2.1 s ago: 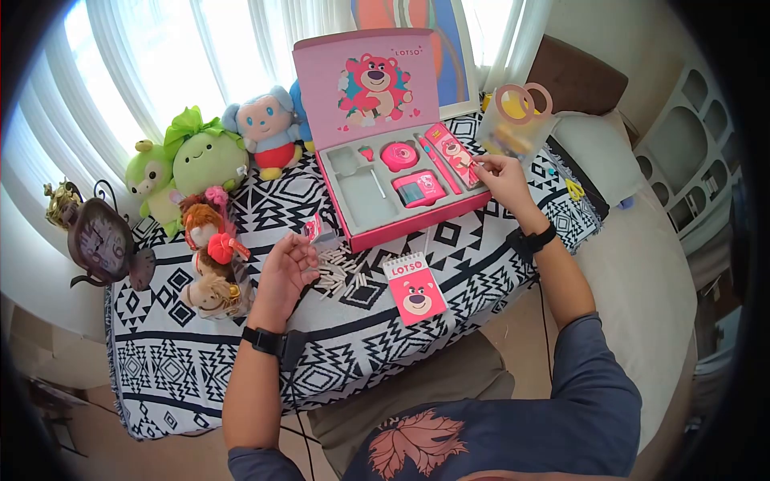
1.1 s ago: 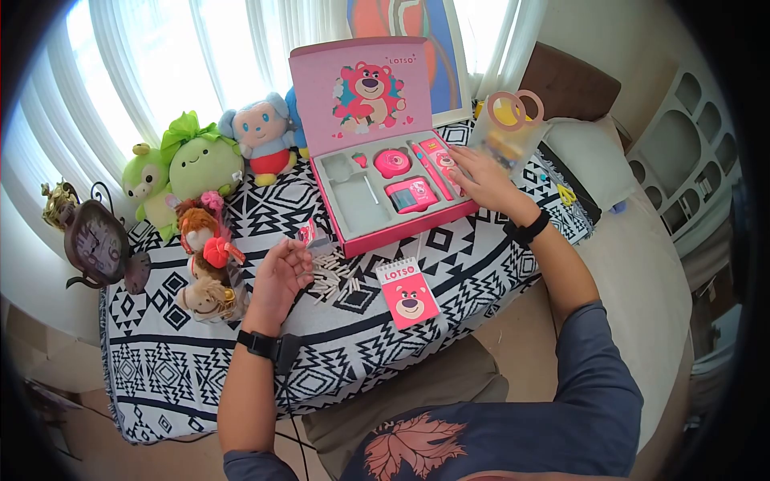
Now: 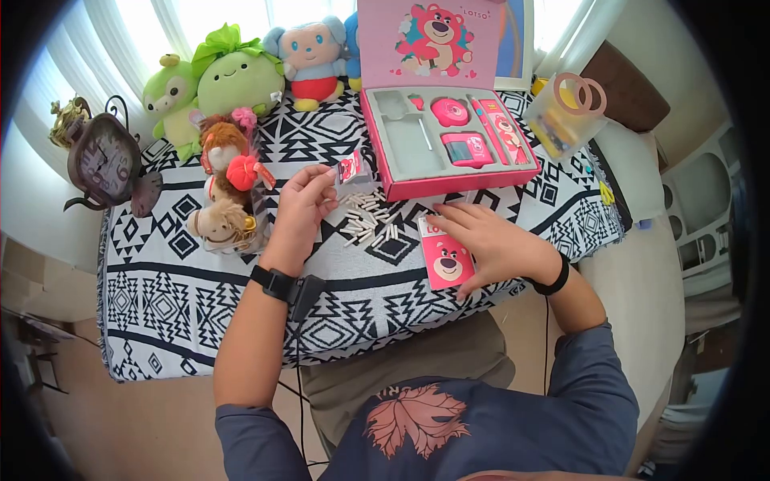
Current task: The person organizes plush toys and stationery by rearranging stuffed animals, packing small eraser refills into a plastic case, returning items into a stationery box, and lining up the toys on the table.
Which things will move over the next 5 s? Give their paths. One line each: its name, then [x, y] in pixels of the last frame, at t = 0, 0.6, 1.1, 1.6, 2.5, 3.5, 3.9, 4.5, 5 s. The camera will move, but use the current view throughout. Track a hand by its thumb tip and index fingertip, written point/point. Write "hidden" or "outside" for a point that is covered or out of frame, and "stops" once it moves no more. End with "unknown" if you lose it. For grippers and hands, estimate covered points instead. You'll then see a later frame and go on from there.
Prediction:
pink Lotso spiral notepad: [446, 254] [458, 246] [418, 133] [415, 143] stops
small clear plastic case: [354, 173] [354, 173] [354, 173] [354, 173] [351, 170] [333, 149] [462, 197] [518, 249] [518, 249]
left hand: [331, 172]/[328, 170] [329, 171]/[330, 171] [322, 169]/[324, 170] [323, 169]/[326, 171] [344, 180]/[336, 156] [315, 159]/[323, 168] [359, 188]/[362, 205] [381, 207]/[374, 186] [373, 203]/[369, 185]
right hand: [464, 286]/[434, 218] [446, 246]/[435, 203] [397, 113]/[408, 97] [427, 135]/[405, 113] [424, 166]/[422, 147] [441, 185]/[433, 171] [432, 211]/[419, 151] [436, 212]/[435, 207] [441, 209]/[435, 207]

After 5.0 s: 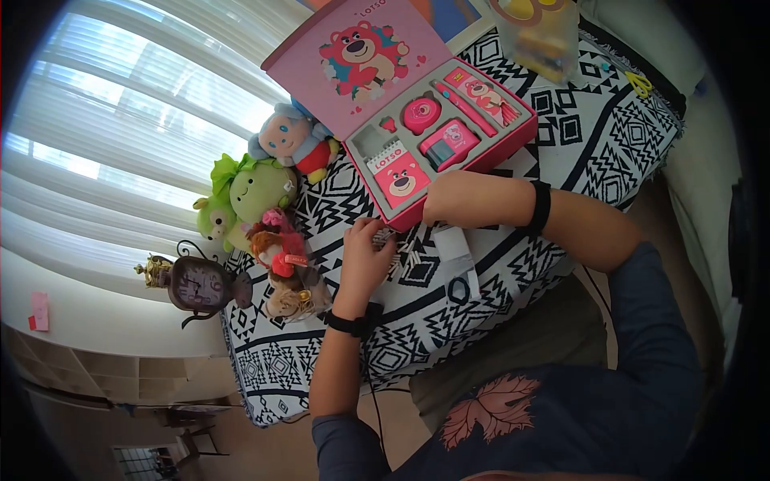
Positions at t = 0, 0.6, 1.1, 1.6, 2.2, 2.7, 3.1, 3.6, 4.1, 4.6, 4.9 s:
small clear plastic case: [457, 261] [457, 261] [452, 278] [458, 268] [458, 272] [459, 286] [454, 282] [461, 283] [462, 290] stops
small white eraser refill: hidden [401, 264] [471, 311] [449, 277] [434, 305] [435, 259] [427, 256] [441, 268] [445, 277] stops
left hand: [391, 239]/[382, 224] [392, 265]/[389, 260] [460, 314]/[464, 308] [438, 283]/[443, 272] [427, 305]/[427, 302] [427, 264]/[428, 260] [419, 262]/[417, 254] [437, 283]/[440, 267] [445, 294]/[442, 268] [443, 293]/[439, 273] [443, 293]/[440, 274]
right hand: [445, 219]/[441, 219] [433, 229]/[415, 227] [448, 266]/[440, 264] [474, 241]/[468, 243] [490, 250]/[490, 246] [495, 297]/[499, 289] [450, 258]/[448, 259] [453, 264]/[451, 260] [461, 265]/[455, 265] [467, 267]/[462, 269] [470, 269]/[457, 280]

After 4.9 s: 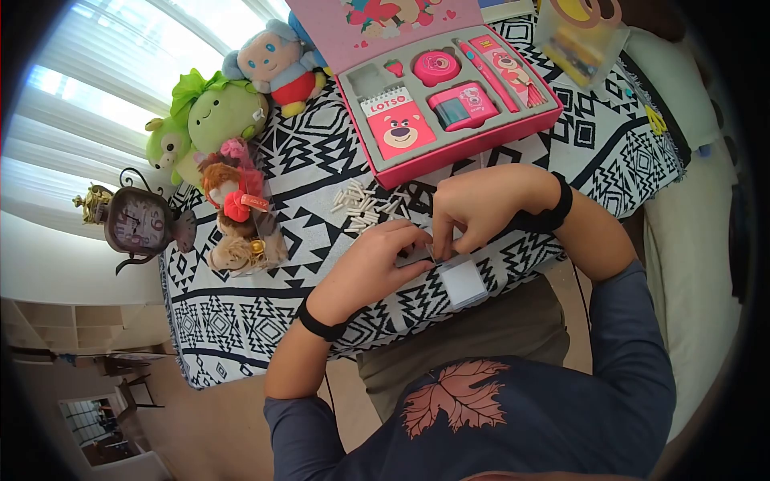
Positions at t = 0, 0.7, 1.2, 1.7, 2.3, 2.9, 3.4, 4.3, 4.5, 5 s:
small white eraser refill: hidden [398, 214] [413, 223] [421, 226] [429, 230] [426, 234] stops
left hand: [428, 268]/[427, 247] [391, 233]/[389, 219] [402, 238]/[402, 226] [434, 251]/[428, 237] [436, 268]/[432, 245] [418, 261]/[417, 247] [410, 245]/[408, 235] [412, 247]/[410, 237] [412, 248]/[410, 238] [387, 232]/[378, 215]
right hand: [466, 248]/[446, 256] [418, 223]/[412, 211] [430, 222]/[422, 211] [455, 240]/[451, 231] [450, 230]/[440, 226] [435, 239]/[436, 229] [435, 230]/[424, 228] [434, 233]/[434, 229] [433, 230]/[434, 227] [418, 224]/[406, 217]

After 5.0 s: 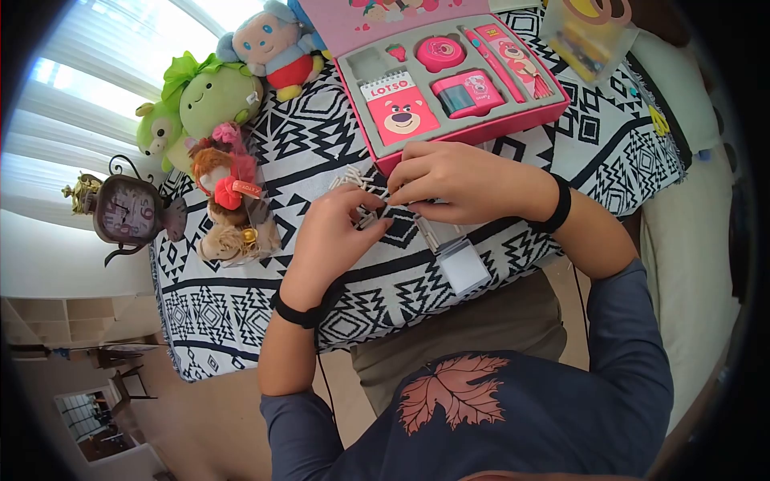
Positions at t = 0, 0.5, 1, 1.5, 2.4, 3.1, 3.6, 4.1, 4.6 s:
left hand: [385, 221]/[376, 204] [379, 234]/[370, 229] [402, 225]/[396, 223] [418, 227]/[414, 224] [429, 268]/[435, 249] [411, 250]/[417, 235] [380, 216]/[381, 188] [376, 210]/[377, 197] [376, 210]/[384, 194]
right hand: [420, 214]/[407, 206] [408, 224]/[411, 208] [445, 234]/[442, 231] [426, 222]/[425, 217] [437, 220]/[433, 220] [444, 223]/[432, 224] [429, 202]/[418, 201] [423, 201]/[424, 195] [418, 191]/[424, 182]

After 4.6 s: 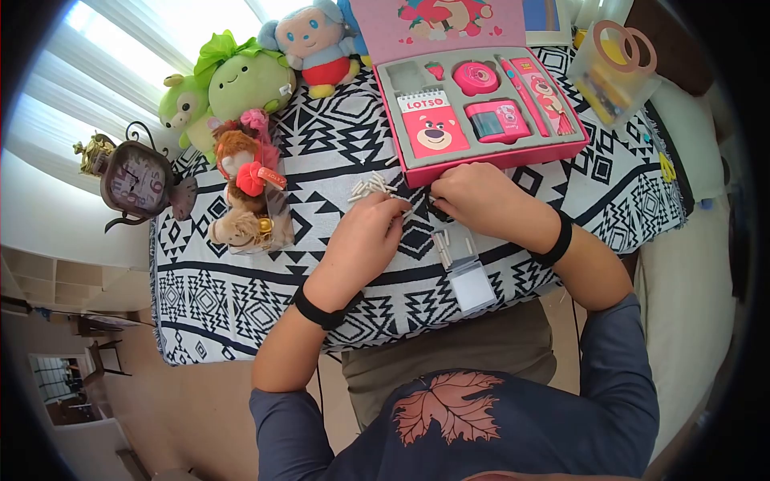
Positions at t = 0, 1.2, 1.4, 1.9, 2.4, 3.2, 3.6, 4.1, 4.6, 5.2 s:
small white eraser refill: [408, 214] [435, 234] [440, 239] [450, 240] hidden hidden hidden hidden hidden hidden
left hand: [397, 219]/[406, 204] [424, 240]/[428, 228] [428, 242]/[430, 231] [436, 255]/[439, 243] [434, 256]/[440, 244] [432, 253]/[436, 241] [431, 252]/[436, 240] [429, 254]/[440, 239] [428, 257]/[440, 243] [427, 256]/[436, 245]
right hand: [439, 207]/[446, 199] [450, 239]/[447, 232] [449, 239]/[449, 233] [464, 237]/[456, 234] [467, 237]/[454, 238] [466, 237]/[460, 237] [468, 231]/[468, 229] [472, 232]/[469, 229] [470, 235]/[454, 238] [464, 235]/[452, 237]

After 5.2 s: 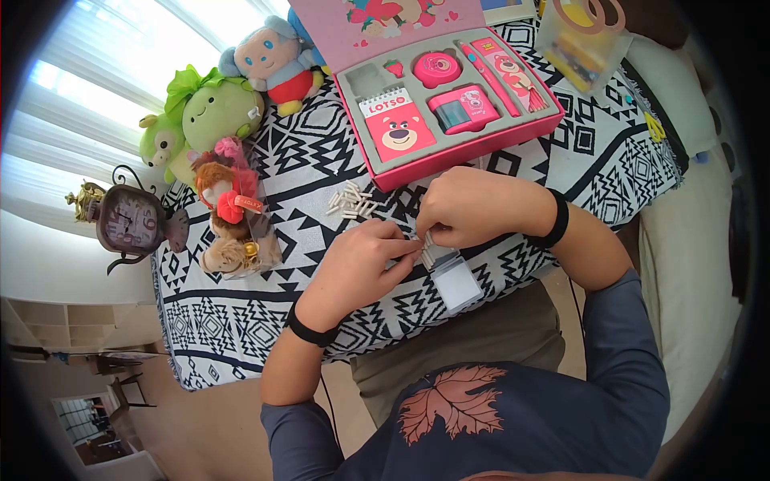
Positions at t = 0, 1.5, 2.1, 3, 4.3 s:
left hand: [407, 258]/[416, 245] [381, 227]/[383, 218] [379, 243]/[374, 232] [363, 224]/[353, 220] [384, 221]/[378, 218]
right hand: [442, 232]/[432, 236] [448, 232]/[445, 233] [447, 236]/[437, 239] [439, 230]/[423, 230] [420, 236]/[421, 228]

